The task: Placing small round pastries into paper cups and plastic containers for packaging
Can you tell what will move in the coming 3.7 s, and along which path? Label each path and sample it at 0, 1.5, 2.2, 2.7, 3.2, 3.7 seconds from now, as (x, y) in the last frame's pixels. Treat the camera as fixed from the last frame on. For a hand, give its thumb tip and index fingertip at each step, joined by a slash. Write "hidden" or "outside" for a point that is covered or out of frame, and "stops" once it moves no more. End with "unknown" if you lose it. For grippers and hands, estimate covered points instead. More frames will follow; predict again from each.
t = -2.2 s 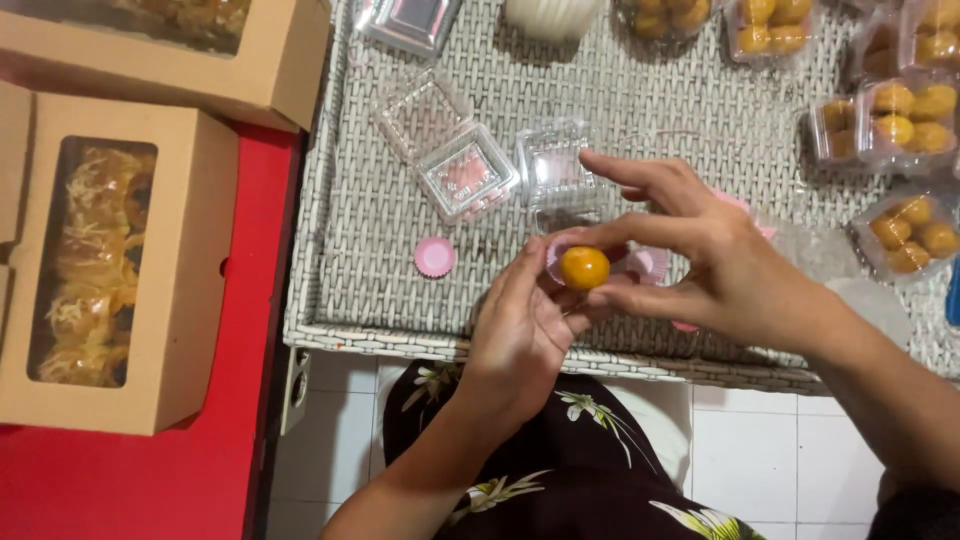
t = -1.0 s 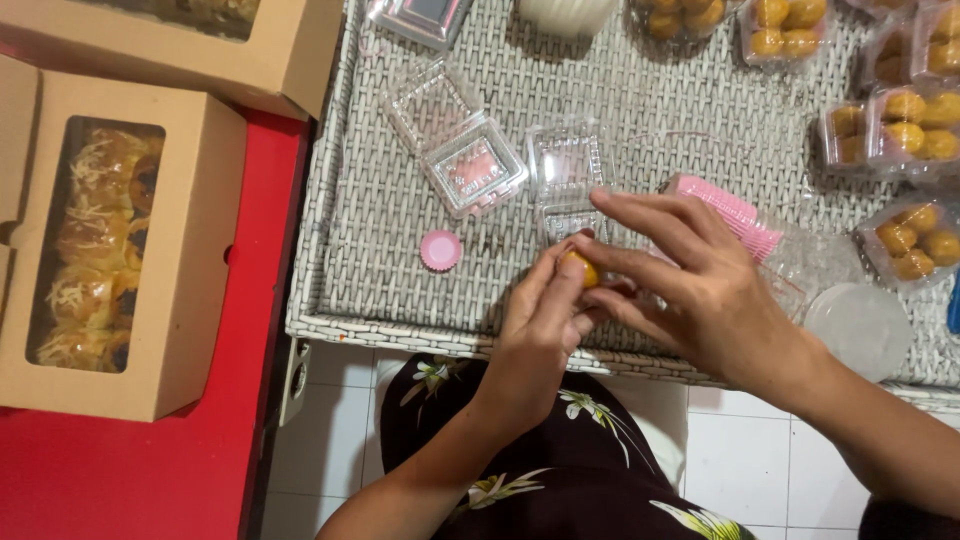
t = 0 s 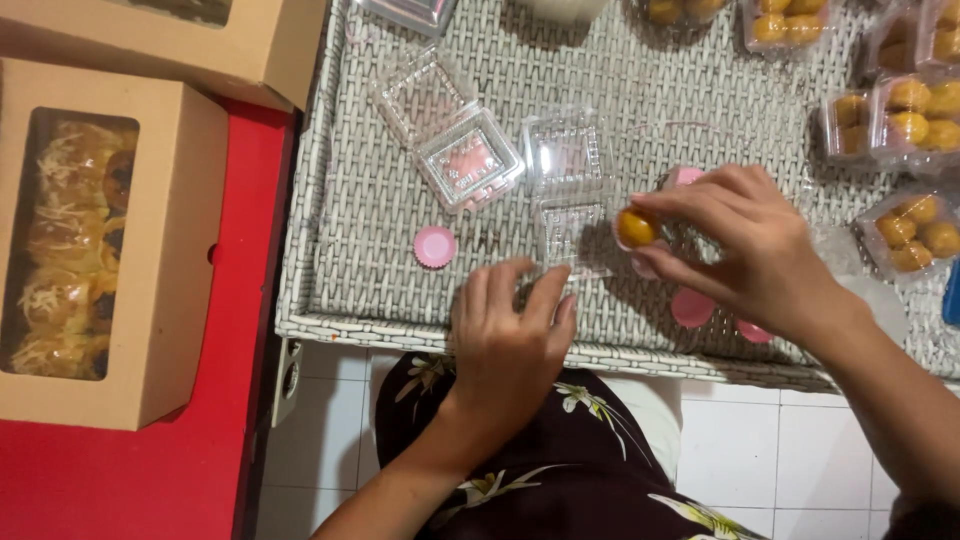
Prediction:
round golden pastry: (636, 226) (602, 219) stops
pale pink paper cup: (629, 231) (599, 226) stops
pale pink paper cup: (435, 246) (435, 246) (595, 310) (616, 307) (619, 301) (491, 267)
left hand: (570, 293)/(563, 265) (511, 268)/(498, 256) (594, 330)/(580, 285) (610, 321)/(615, 288) (622, 327)/(616, 272) (498, 278)/(498, 253)
right hand: (642, 264)/(640, 210) (663, 238)/(684, 223) (617, 335)/(608, 325) (630, 332)/(616, 317) (627, 311)/(626, 313) (626, 299)/(630, 307)

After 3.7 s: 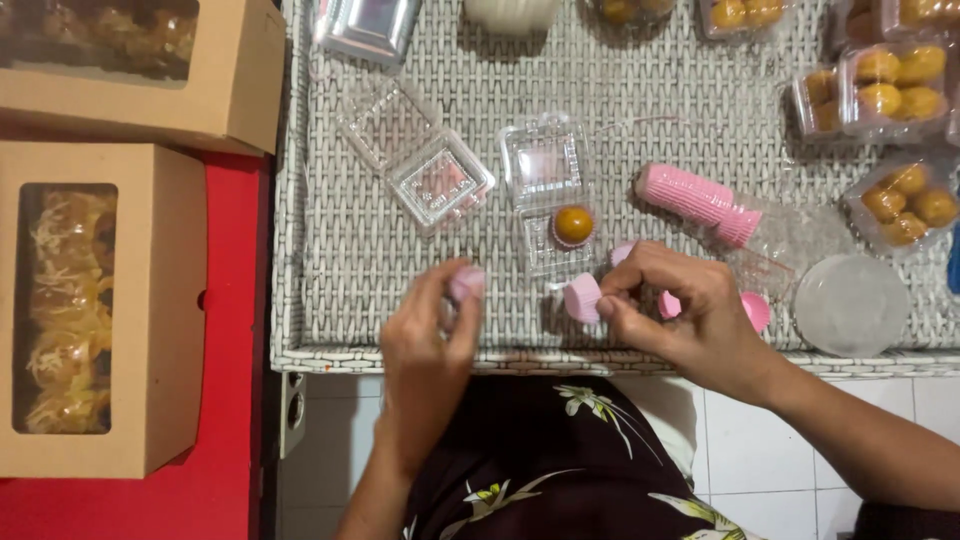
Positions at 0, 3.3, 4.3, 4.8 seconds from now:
pale pink paper cup: (466, 282) (412, 269) stops
pale pink paper cup: (582, 297) (527, 223) (532, 197) (529, 204)
left hand: (474, 293)/(474, 267) (501, 221)/(533, 198) (505, 196)/(536, 179) (508, 208)/(536, 177)
right hand: (599, 303)/(604, 311) outside unknown

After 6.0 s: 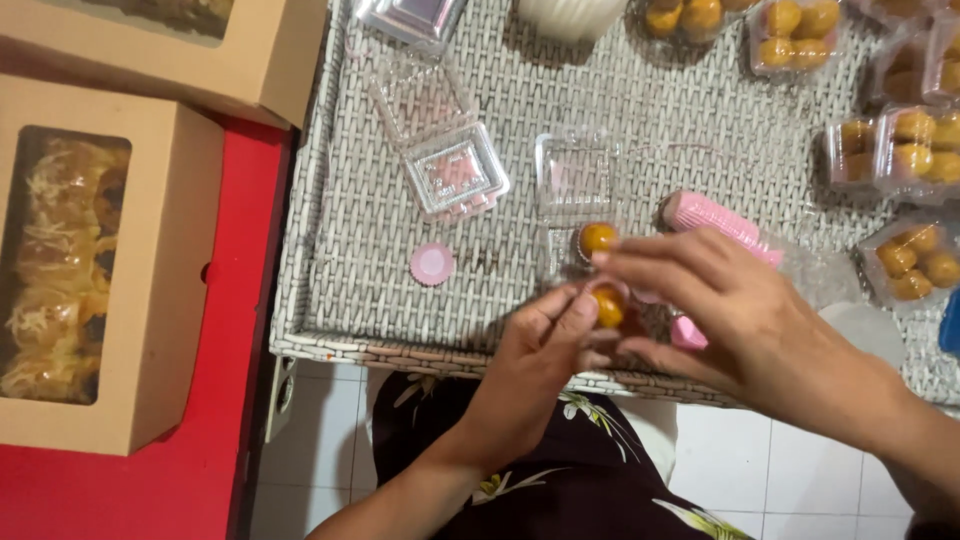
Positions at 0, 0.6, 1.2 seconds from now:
round golden pastry: (606, 306) (603, 337) (566, 247)
pale pink paper cup: (603, 295) (596, 329) (558, 245)
left hand: (600, 307)/(630, 302) (590, 329)/(626, 318) (548, 270)/(531, 268)
right hand: (625, 355)/(608, 263) (605, 365)/(606, 319) (570, 281)/(580, 230)

